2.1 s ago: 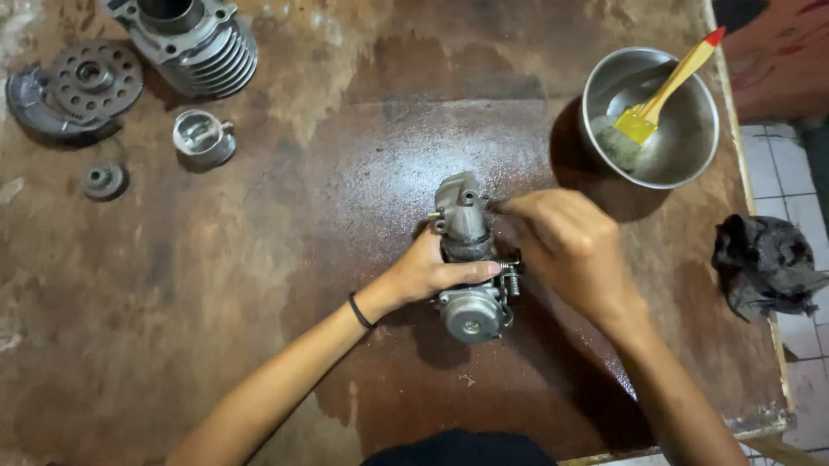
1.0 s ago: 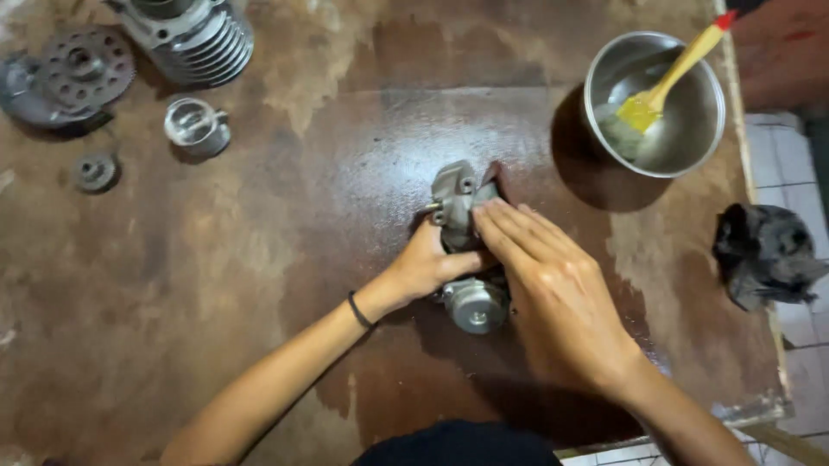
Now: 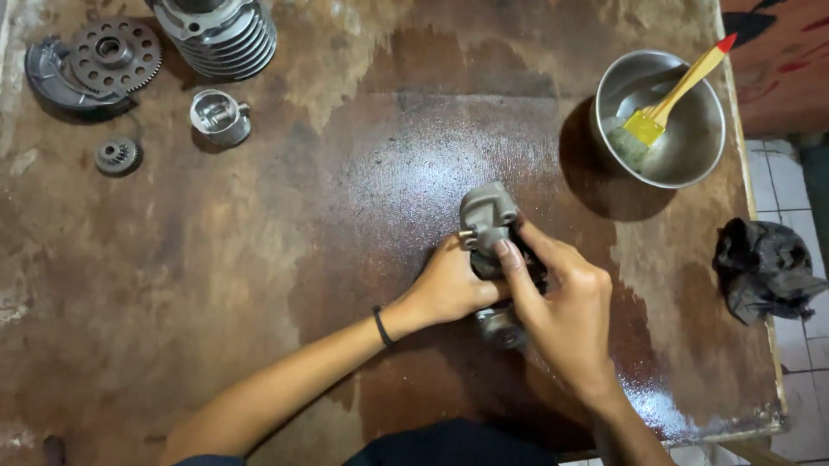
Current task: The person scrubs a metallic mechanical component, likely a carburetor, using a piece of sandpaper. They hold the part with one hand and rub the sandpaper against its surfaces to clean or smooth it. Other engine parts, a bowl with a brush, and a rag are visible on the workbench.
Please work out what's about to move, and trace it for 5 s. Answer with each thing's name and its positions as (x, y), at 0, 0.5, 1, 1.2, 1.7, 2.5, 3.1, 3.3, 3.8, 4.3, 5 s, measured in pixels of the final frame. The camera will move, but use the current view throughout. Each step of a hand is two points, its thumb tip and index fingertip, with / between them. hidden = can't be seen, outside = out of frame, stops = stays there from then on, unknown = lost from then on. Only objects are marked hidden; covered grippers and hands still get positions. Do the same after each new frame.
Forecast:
folded brown sandpaper: (522, 236) (518, 206) (488, 176) (474, 185) (479, 181) (458, 188) (467, 177) (446, 195) (458, 184) (477, 169) (495, 173)
left hand: (512, 286)/(513, 264) (512, 288)/(515, 257) (513, 288)/(503, 268) (513, 287)/(510, 237) (516, 293)/(513, 264) (518, 293)/(500, 271) (513, 294)/(499, 272) (515, 295)/(504, 272) (515, 293)/(503, 272) (517, 292)/(504, 276) (513, 294)/(509, 267)
right hand: (504, 250)/(522, 215) (496, 277)/(530, 208) (511, 210)/(502, 188) (504, 230)/(495, 220) (514, 228)/(499, 214) (490, 209)/(475, 198) (514, 194)/(488, 189) (484, 196)/(463, 195) (520, 192)/(478, 192) (569, 196)/(506, 190) (557, 273)/(510, 207)

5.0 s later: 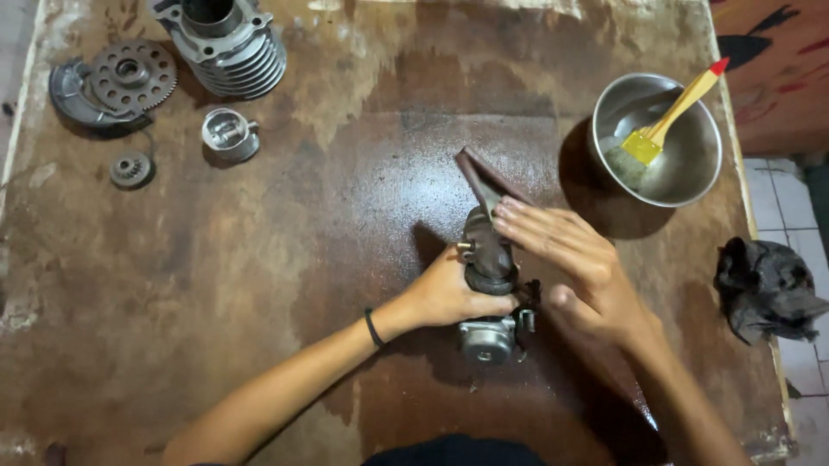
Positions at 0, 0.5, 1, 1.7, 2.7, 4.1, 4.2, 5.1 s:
right hand: (551, 287)/(506, 222) (539, 290)/(509, 220) (540, 285)/(518, 218) (560, 277)/(519, 216) (518, 246)/(508, 226) (525, 243)/(513, 226) (522, 226)/(511, 207) (524, 256)/(513, 236)

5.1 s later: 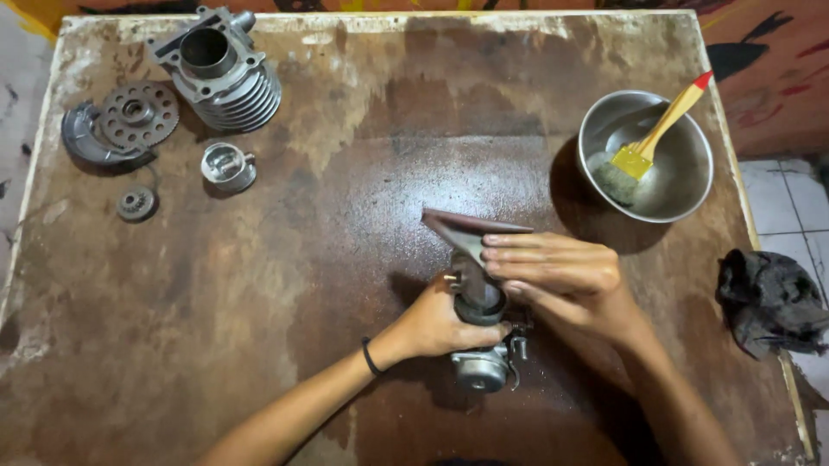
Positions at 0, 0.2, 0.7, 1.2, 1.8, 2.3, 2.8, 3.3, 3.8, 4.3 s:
folded brown sandpaper: (468, 236) (472, 228) (470, 226) (473, 220) (463, 238) (467, 231) (486, 227) (478, 226) (493, 219) (499, 227)
right hand: (508, 285)/(495, 267) (507, 274)/(495, 253) (506, 273)/(491, 253) (511, 263)/(496, 245) (513, 282)/(500, 266) (501, 278)/(488, 259) (506, 286)/(498, 263) (500, 275)/(492, 254) (489, 345)/(497, 244) (498, 343)/(507, 246)

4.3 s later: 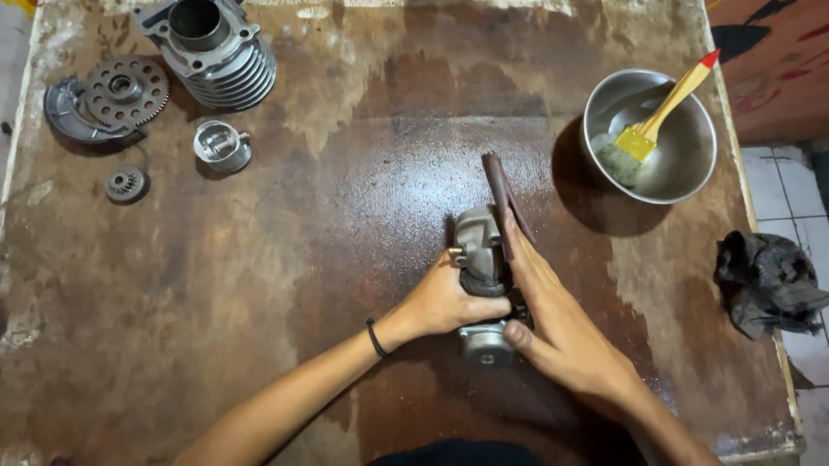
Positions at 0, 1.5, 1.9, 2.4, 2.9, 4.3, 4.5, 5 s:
metal carburetor: (483, 287) (481, 292) (483, 295) (480, 299) (475, 293) (520, 261) (527, 264) (507, 255)
folded brown sandpaper: (504, 207) (488, 209) (463, 208) (453, 240) (490, 227) (534, 176) (543, 191) (531, 209)
left hand: (505, 308)/(501, 279) (510, 315)/(515, 282) (508, 319)/(506, 282) (507, 324)/(506, 298) (496, 313)/(492, 268) (540, 268)/(525, 205) (544, 260)/(517, 197) (516, 235)/(497, 174)
right hand: (503, 323)/(511, 227) (496, 276)/(483, 231) (474, 255)/(464, 225) (498, 299)/(474, 269) (498, 284)/(489, 261) (554, 234)/(555, 218) (579, 236)/(584, 222) (525, 253)/(547, 248)

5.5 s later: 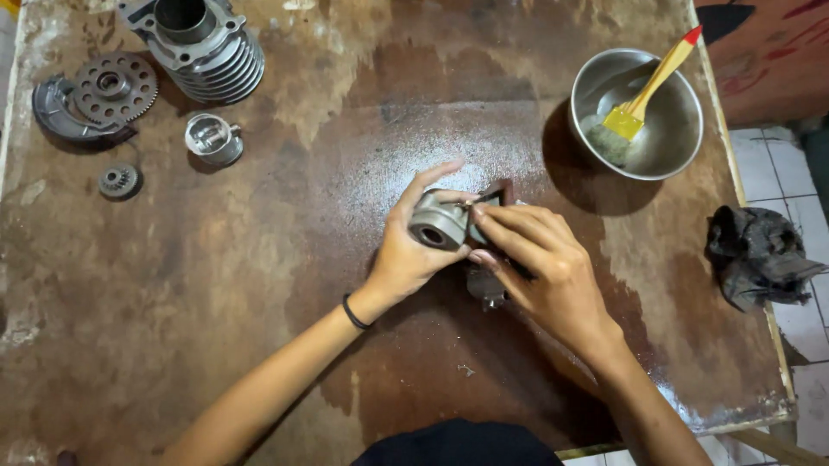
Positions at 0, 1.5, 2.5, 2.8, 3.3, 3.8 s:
metal carburetor: (466, 242) (461, 260) stops
folded brown sandpaper: (492, 207) (445, 256) (439, 251) (439, 241) (440, 242) (430, 246)
left hand: (481, 249)/(460, 169) (434, 290)/(420, 245) (440, 287)/(411, 253) (441, 292)/(409, 254) (444, 292)/(410, 256) (433, 287)/(410, 255)
right hand: (478, 256)/(479, 211) (476, 328)/(428, 285) (466, 322)/(420, 288) (464, 299)/(423, 274) (463, 310)/(419, 276) (456, 313)/(411, 278)

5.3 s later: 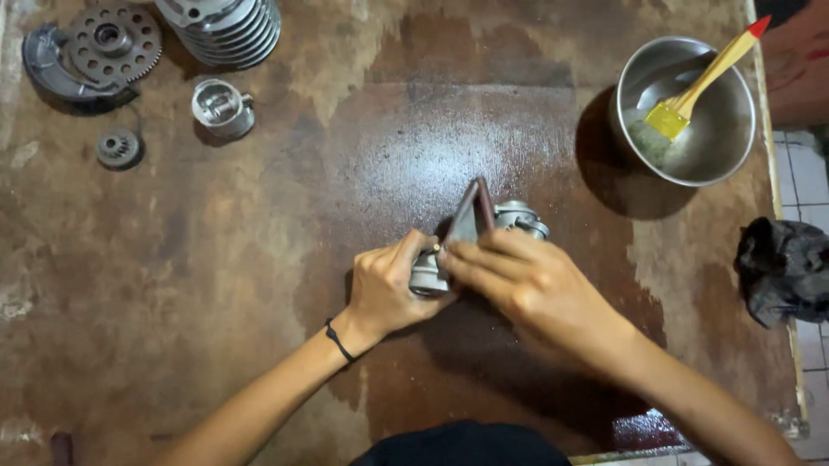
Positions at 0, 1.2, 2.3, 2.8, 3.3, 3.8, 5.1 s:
right hand: (486, 298)/(446, 249) (487, 296)/(449, 257) (484, 305)/(450, 264) (493, 288)/(451, 252) (487, 279)/(451, 243) (489, 302)/(451, 259) (484, 287)/(447, 236)

